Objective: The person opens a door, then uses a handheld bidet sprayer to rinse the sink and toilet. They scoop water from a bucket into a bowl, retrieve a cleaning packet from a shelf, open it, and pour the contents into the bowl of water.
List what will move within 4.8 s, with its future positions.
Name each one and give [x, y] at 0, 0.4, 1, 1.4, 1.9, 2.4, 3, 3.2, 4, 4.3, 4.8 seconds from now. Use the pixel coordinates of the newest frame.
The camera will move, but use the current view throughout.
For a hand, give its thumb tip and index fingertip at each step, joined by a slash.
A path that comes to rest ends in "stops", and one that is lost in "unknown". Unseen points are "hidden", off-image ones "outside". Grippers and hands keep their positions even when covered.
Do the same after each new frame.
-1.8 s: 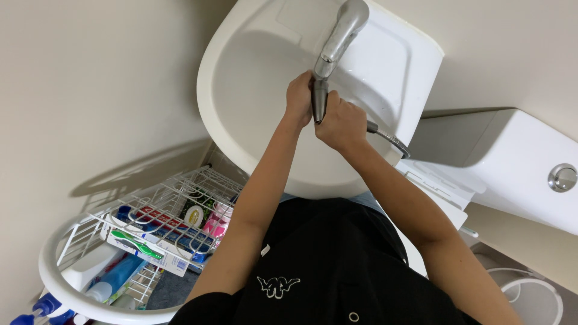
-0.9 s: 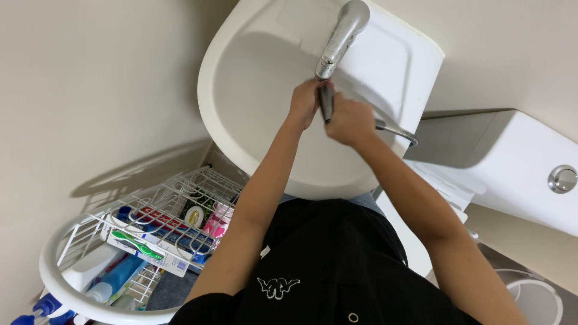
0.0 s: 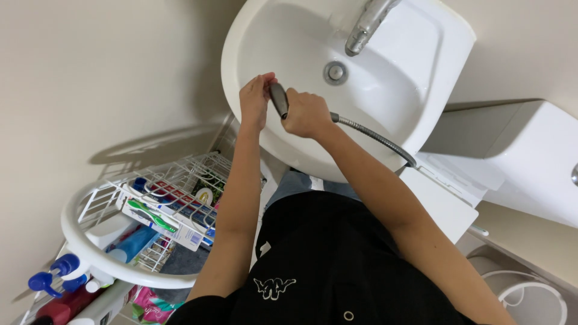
gray handheld bidet sprayer: [279, 99] [287, 94] [288, 130] [379, 138] [418, 155] [485, 176] [575, 191] [568, 177] [567, 197] [574, 207] outside
left hand: [258, 75]/[272, 74] [258, 81]/[271, 78] [281, 97]/[286, 101] [351, 160]/[345, 159] [413, 140]/[424, 132] [494, 157]/[497, 160] [548, 175]/[544, 176] [542, 156]/[539, 157] [563, 183]/[565, 182] [556, 171]/[551, 169] [559, 143]/[564, 136]
right hand: [289, 118]/[294, 106] [291, 112]/[299, 102] [290, 146]/[300, 139] [368, 155]/[382, 152] [406, 170]/[413, 167] [466, 181]/[471, 180] [551, 196]/[557, 191] [547, 184]/[552, 180] [544, 202]/[551, 196] [549, 211]/[557, 208] [566, 194]/[571, 189]

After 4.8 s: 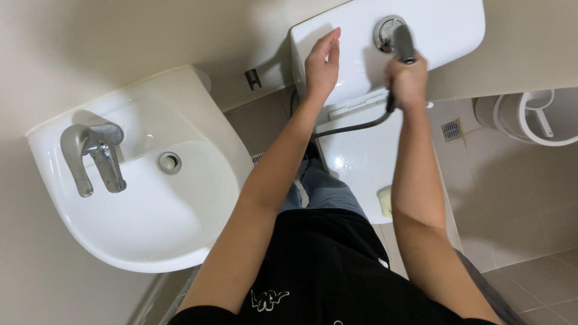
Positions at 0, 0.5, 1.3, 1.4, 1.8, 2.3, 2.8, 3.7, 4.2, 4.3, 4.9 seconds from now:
gray handheld bidet sprayer: [404, 45] [387, 113] [395, 184] [391, 192] [410, 233] [421, 241] [415, 208] [334, 174] [340, 175] [346, 178] [378, 210]
pale yellow cloth: [385, 200] [385, 200] [385, 200] [385, 200] [385, 200] [393, 205] [379, 179] [195, 110] [186, 106] stops
left hand: [337, 44]/[338, 30] [365, 103]/[374, 94] [337, 181]/[339, 174] [340, 178]/[341, 171] [374, 202]/[375, 186] [390, 205]/[382, 201] [374, 186]/[364, 185] [173, 123]/[180, 123] [295, 168]/[296, 159] [335, 172]/[335, 160] [379, 198]/[384, 193]
right hand: [392, 69]/[391, 61] [375, 127]/[378, 128] [382, 188]/[380, 193] [378, 196]/[374, 200] [397, 231]/[395, 232] [407, 239]/[410, 238] [398, 212]/[401, 213] [325, 186]/[326, 183] [327, 183]/[328, 183] [335, 185]/[335, 185] [365, 212]/[365, 213]

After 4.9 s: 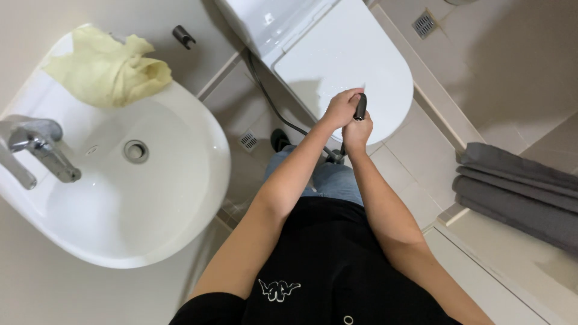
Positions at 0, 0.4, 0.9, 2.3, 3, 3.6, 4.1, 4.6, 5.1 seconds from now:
gray handheld bidet sprayer: [360, 107] [361, 109] [383, 136] [211, 43] [181, 30] [184, 34] [181, 35] [179, 33] [174, 31]
left hand: [358, 96]/[362, 90] [360, 93]/[368, 90] [337, 105]/[343, 103] [211, 91]/[209, 78] [189, 54]/[191, 43] [200, 45]/[201, 39] [183, 31]/[196, 31] [185, 33]/[191, 30] [246, 87]/[249, 74]
right hand: [348, 115]/[349, 116] [352, 117]/[352, 119] [376, 140]/[372, 145] [220, 58]/[205, 42] [189, 30]/[171, 29] [190, 23]/[172, 26] [179, 19]/[167, 20] [190, 22]/[168, 3] [230, 106]/[236, 109]

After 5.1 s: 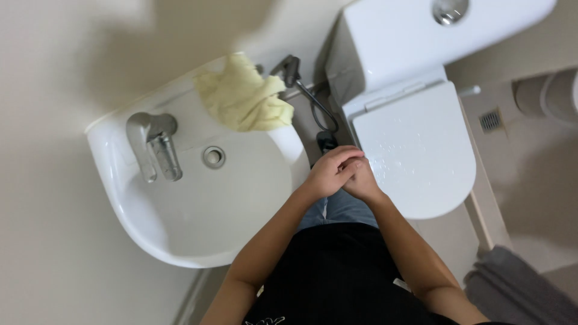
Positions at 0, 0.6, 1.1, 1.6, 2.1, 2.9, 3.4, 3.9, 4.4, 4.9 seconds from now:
left hand: [357, 165]/[364, 154] [422, 229]/[426, 220] [555, 313]/[559, 308] outside outside outside outside outside outside outside
right hand: [329, 170]/[335, 175] [450, 246]/[450, 241] outside outside outside outside outside outside outside outside

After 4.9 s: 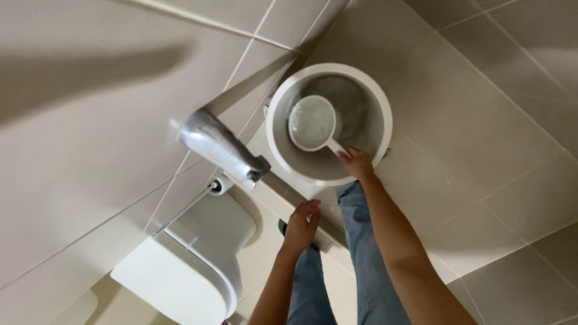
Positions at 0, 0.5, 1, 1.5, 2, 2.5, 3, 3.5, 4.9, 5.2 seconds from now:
white plastic water dipper: [312, 124] [322, 139] [283, 208] [212, 265] [196, 274] [187, 269] [170, 302] [165, 311] [165, 311] hidden
left hand: [318, 212]/[319, 201] [310, 231]/[313, 221] [261, 308]/[264, 297] [232, 318]/[234, 307] [245, 322]/[244, 312] outside/[220, 323] outside outside outside outside
right hand: [335, 152]/[343, 153] [354, 188]/[352, 191] [308, 273]/[314, 284] [226, 299]/[242, 305] [207, 299]/[221, 300] [204, 298]/[215, 297] outside outside outside outside

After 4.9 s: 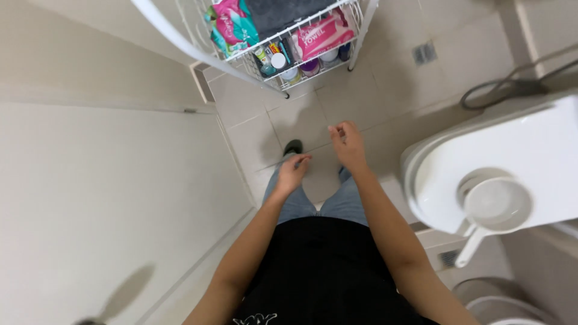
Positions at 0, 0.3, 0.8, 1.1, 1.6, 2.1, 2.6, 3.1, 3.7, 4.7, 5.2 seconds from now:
small green and white cleaning packet: hidden hidden hidden hidden hidden outside outside [222, 10] [250, 52] [345, 142] [383, 191]
left hand: [308, 161]/[311, 158] [291, 150]/[294, 146] [288, 141]/[292, 140] [286, 102]/[289, 105] [246, 18]/[246, 12] [230, 2]/outside [228, 7]/[229, 5] [216, 10]/[213, 7] [240, 48]/[233, 45] [339, 137]/[342, 134] [390, 195]/[396, 181]
right hand: [330, 126]/[335, 133] [325, 122]/[324, 129] [336, 116]/[335, 123] [319, 106]/[320, 111] [291, 75]/[301, 65] [280, 64]/[289, 53] [273, 65]/[283, 53] [270, 65]/[283, 52] [280, 70]/[291, 57] [339, 145]/[345, 137] [374, 192]/[376, 190]

